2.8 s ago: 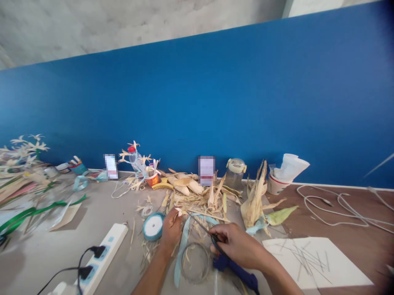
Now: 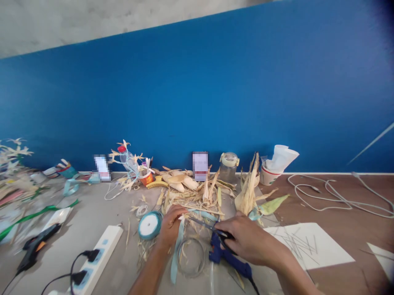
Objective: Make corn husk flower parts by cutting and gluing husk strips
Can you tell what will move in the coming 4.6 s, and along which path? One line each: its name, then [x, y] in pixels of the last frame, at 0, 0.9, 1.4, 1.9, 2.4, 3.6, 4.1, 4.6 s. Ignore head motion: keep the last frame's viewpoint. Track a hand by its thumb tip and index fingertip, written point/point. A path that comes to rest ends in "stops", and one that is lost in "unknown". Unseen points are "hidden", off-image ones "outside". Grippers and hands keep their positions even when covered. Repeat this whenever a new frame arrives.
black-handled scissors: [212, 229] [213, 229] [213, 230] [214, 229] [217, 225] [190, 215] stops
small corn husk flower: [182, 216] [183, 218] [182, 219] [182, 219] [183, 215] [176, 209] stops
left hand: [179, 217]/[188, 213] [181, 218]/[189, 215] [182, 217]/[188, 215] [183, 217]/[188, 216] [182, 214]/[186, 213] [177, 210]/[180, 213] [179, 210]/[182, 216] [183, 212]/[184, 219]
right hand: [228, 237]/[226, 245] [229, 238]/[228, 245] [230, 239]/[228, 246] [229, 237]/[228, 245] [234, 234]/[228, 239] [197, 217]/[193, 216] [190, 206]/[184, 208] [188, 211]/[181, 213]

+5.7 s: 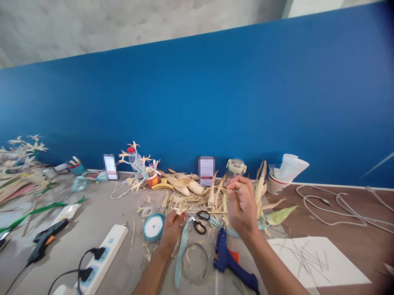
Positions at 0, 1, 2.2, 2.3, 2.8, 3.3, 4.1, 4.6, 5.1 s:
black-handled scissors: [197, 220] [196, 221] [210, 225] [212, 227] [210, 231] [211, 232] [218, 237] stops
small corn husk flower: [180, 211] [181, 213] [177, 208] [177, 208] [177, 210] [179, 211] [184, 214] [186, 216] [188, 217]
left hand: [183, 212]/[184, 221] [183, 214]/[185, 217] [178, 213]/[181, 212] [178, 213]/[181, 211] [177, 212]/[181, 211] [177, 213]/[180, 210] [180, 215]/[185, 211] [181, 216]/[188, 212] [182, 216]/[189, 214]
right hand: [229, 191]/[225, 192] [201, 220]/[196, 212] [209, 239]/[202, 226] [211, 239]/[205, 233] [216, 244]/[209, 240] [217, 245]/[211, 242] [220, 247]/[218, 249] [221, 251]/[226, 254] [221, 252]/[224, 254]

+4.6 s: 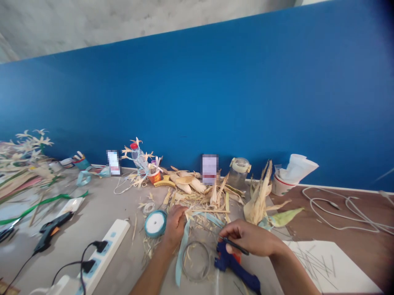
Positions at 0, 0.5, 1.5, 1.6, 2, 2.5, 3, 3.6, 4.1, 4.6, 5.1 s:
black-handled scissors: [222, 238] [222, 238] [224, 239] [224, 239] [228, 241] [227, 238] [229, 235] [232, 239] [230, 241] [230, 242] [232, 244]
small corn husk flower: [188, 214] [189, 214] [190, 215] [190, 215] [190, 215] [189, 215] [189, 215] [193, 220] [194, 224] stops
left hand: [183, 213]/[189, 210] [184, 214]/[191, 212] [185, 215]/[192, 213] [185, 215]/[192, 213] [184, 215]/[191, 211] [184, 214]/[191, 211] [185, 215]/[191, 212] [188, 215]/[195, 216] [191, 218]/[198, 221] stops
right hand: [223, 250]/[228, 254] [223, 252]/[226, 253] [225, 249]/[226, 252] [225, 248]/[226, 252] [235, 255]/[228, 253] [230, 250]/[227, 250] [234, 242]/[232, 247] [238, 251]/[232, 253] [235, 254]/[231, 254] [238, 255]/[235, 259] [246, 252]/[240, 262]

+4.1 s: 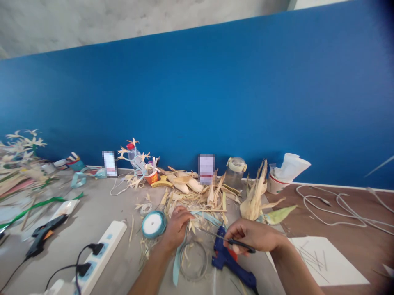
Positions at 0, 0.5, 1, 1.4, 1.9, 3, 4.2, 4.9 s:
black-handled scissors: [227, 239] [227, 240] [228, 242] [233, 233] [230, 231] [223, 239] [216, 237] [214, 235]
small corn husk flower: [191, 224] [192, 225] [193, 226] [191, 220] [190, 219] [184, 213] stops
left hand: [188, 218]/[196, 221] [189, 219]/[197, 222] [189, 220]/[197, 223] [186, 217]/[194, 218] [189, 217]/[193, 224] [180, 212]/[183, 214] stops
right hand: [231, 252]/[227, 253] [235, 253]/[231, 257] [242, 250]/[236, 260] [237, 245]/[230, 243] [229, 239]/[228, 240] [226, 253]/[220, 249] [219, 248]/[217, 251] [216, 248]/[218, 251]

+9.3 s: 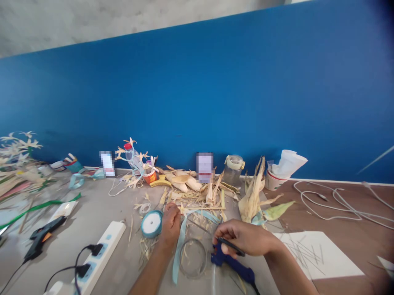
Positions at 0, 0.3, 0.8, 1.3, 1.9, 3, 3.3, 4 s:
left hand: [178, 211]/[181, 217] [179, 212]/[182, 216] [180, 212]/[184, 212] [180, 212]/[185, 212] [178, 215]/[184, 214] [172, 211]/[179, 207] [174, 211]/[181, 207] [176, 210]/[182, 209]
right hand: [222, 249]/[216, 250] [217, 246]/[217, 249] [216, 247]/[218, 247] [218, 245]/[218, 250] [227, 245]/[221, 245] [216, 241]/[215, 243] stops

